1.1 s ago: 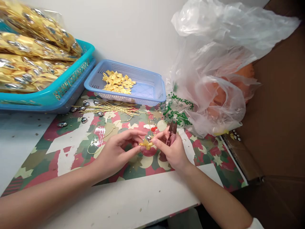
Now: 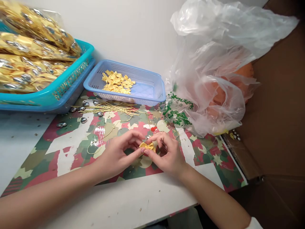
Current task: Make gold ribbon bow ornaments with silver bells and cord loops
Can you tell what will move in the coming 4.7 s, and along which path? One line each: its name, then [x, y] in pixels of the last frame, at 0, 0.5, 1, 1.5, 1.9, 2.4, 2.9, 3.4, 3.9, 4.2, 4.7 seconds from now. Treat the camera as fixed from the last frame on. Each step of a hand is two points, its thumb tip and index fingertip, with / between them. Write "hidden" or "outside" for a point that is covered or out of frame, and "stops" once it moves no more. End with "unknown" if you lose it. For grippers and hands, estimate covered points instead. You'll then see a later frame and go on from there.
pink-handled thread snips: [163, 145] [186, 130] [170, 144] [171, 146] [170, 144] [162, 150] [164, 149] [164, 149] [176, 134] [162, 152] [180, 137]
left hand: [145, 148]/[145, 143] [141, 148]/[145, 148] [139, 144]/[142, 150] [142, 148]/[143, 151] [146, 145]/[141, 146] [145, 145]/[146, 145] [145, 143]/[142, 144] [146, 145]/[140, 145] [144, 142]/[137, 143] [147, 147]/[141, 148] [145, 145]/[145, 147]
right hand: [145, 150]/[158, 151] [167, 128]/[179, 136] [147, 153]/[166, 150] [151, 149]/[167, 152] [151, 147]/[165, 149] [151, 146]/[159, 154] [153, 146]/[160, 152] [154, 144]/[160, 152] [162, 134]/[174, 139] [149, 148]/[161, 157] [164, 133]/[174, 143]

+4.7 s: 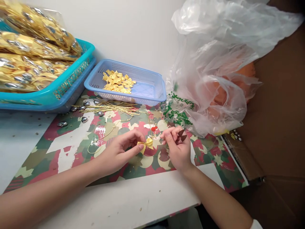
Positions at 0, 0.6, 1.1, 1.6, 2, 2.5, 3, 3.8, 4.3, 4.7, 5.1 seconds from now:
gold ribbon bow: [146, 144] [146, 144] [144, 144] [144, 147] [147, 147] [147, 147] [147, 151] [147, 145] stops
pink-handled thread snips: [180, 137] [168, 145] [165, 162] [160, 156] [162, 150] [164, 150] [167, 162] [168, 156] [162, 156] [162, 149] [162, 153]
left hand: [145, 145]/[145, 147] [144, 148]/[147, 145] [143, 143]/[145, 139] [141, 147]/[143, 148] [139, 148]/[142, 150] [141, 147]/[144, 148] [145, 146]/[146, 143] [146, 148]/[143, 146] [146, 149]/[144, 149] [146, 147]/[144, 148] [145, 144]/[145, 145]
right hand: [164, 133]/[174, 143] [152, 144]/[165, 149] [152, 146]/[162, 158] [154, 148]/[157, 156] [152, 147]/[160, 150] [149, 149]/[162, 152] [157, 148]/[163, 159] [153, 147]/[163, 158] [155, 148]/[159, 156] [157, 148]/[158, 151] [153, 148]/[158, 154]

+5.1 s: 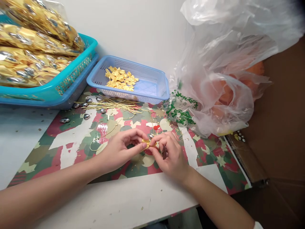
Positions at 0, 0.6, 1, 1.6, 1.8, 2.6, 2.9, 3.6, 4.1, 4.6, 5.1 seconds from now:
gold ribbon bow: [147, 143] [146, 144] [146, 144] [149, 142] [149, 141] [148, 148] [149, 147] [148, 139] [149, 138] [150, 137] [146, 148]
pink-handled thread snips: [164, 152] [161, 156] [155, 162] [175, 141] [181, 134] [179, 170] [174, 165] [168, 133] stops
left hand: [148, 143]/[147, 144] [146, 142]/[148, 145] [146, 141]/[147, 144] [145, 138]/[145, 140] [145, 140]/[148, 135] [143, 142]/[143, 141] [146, 143]/[144, 138] [145, 137]/[140, 134] [147, 142]/[145, 141] [148, 142]/[145, 141] [147, 142]/[147, 133]
right hand: [155, 147]/[160, 153] [155, 148]/[157, 154] [157, 146]/[154, 156] [162, 139]/[170, 144] [169, 133]/[175, 140] [161, 149]/[171, 163] [161, 147]/[170, 156] [160, 136]/[163, 133] [157, 140]/[154, 143] [159, 137]/[157, 143] [156, 142]/[152, 147]

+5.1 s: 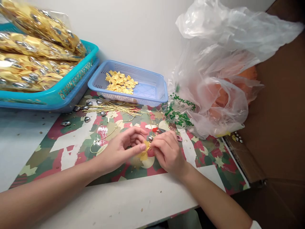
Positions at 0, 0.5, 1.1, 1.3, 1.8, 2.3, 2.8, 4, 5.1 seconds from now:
gold ribbon bow: [145, 149] [146, 144] [148, 152] [147, 152] [142, 155] [141, 158] stops
pink-handled thread snips: [167, 134] [167, 134] [167, 134] [167, 134] [167, 134] [167, 134] [167, 134] [166, 132] [151, 144]
gold cord piece: [151, 125] [151, 125] [151, 125] [151, 125] [151, 125] [152, 128] [152, 132] [148, 134] [149, 135]
left hand: [147, 143]/[147, 135] [146, 142]/[148, 134] [149, 150]/[144, 152] [149, 149]/[145, 151] [140, 154]/[144, 157] [141, 154]/[139, 159] [146, 146]/[149, 141] [145, 141]/[145, 152] [147, 144]/[148, 156]
right hand: [155, 143]/[151, 148] [152, 148]/[151, 145] [150, 152]/[156, 150] [150, 152]/[156, 152] [156, 138]/[154, 136] [153, 144]/[149, 144] [156, 142]/[153, 147] [164, 134]/[166, 130] [152, 142]/[149, 149]

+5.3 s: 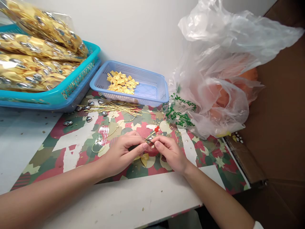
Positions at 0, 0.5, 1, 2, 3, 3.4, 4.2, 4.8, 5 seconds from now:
pink-handled thread snips: [152, 144] [155, 143] [166, 138] [163, 145] [152, 143] [151, 143] [151, 143] [167, 132] [168, 134]
gold cord piece: [151, 135] [151, 135] [150, 137] [146, 141] [146, 144] [146, 144] [146, 143] [146, 144] [143, 153]
left hand: [148, 143]/[149, 156] [148, 143]/[148, 157] [150, 159]/[155, 167] [147, 142]/[146, 152] [147, 145]/[146, 154] [147, 146]/[146, 155] [147, 145]/[146, 154] [147, 144]/[147, 153] [139, 134]/[146, 144]
right hand: [154, 141]/[151, 149] [156, 139]/[153, 147] [151, 144]/[162, 148] [147, 151]/[160, 152] [151, 146]/[162, 156] [150, 146]/[162, 156] [151, 146]/[162, 156] [162, 133]/[167, 137] [164, 134]/[171, 139]

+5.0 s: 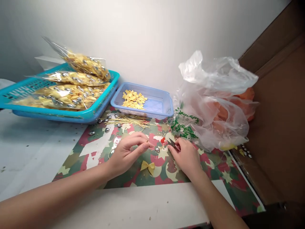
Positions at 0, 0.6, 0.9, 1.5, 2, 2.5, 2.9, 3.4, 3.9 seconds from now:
pink-handled thread snips: [173, 144] [176, 149] [177, 151] [189, 171] stops
gold cord piece: [152, 161] [146, 186] stops
gold cord piece: hidden hidden hidden [139, 137] [145, 138] [148, 140] [149, 142] [148, 143] [150, 144]
left hand: [149, 143]/[154, 152] [137, 137]/[133, 133] [140, 133]/[136, 136] [145, 131]/[136, 136] [147, 144]/[136, 147] [144, 140]/[145, 142] [146, 141]/[143, 145] [144, 146]/[143, 151] [144, 151]/[143, 155]
right hand: [170, 145]/[177, 150] [171, 145]/[178, 149] [169, 146]/[174, 150] [145, 133]/[130, 140] [152, 129]/[151, 133] [152, 134]/[150, 136] [153, 134]/[151, 136] [153, 135]/[152, 137] [158, 132]/[158, 137]

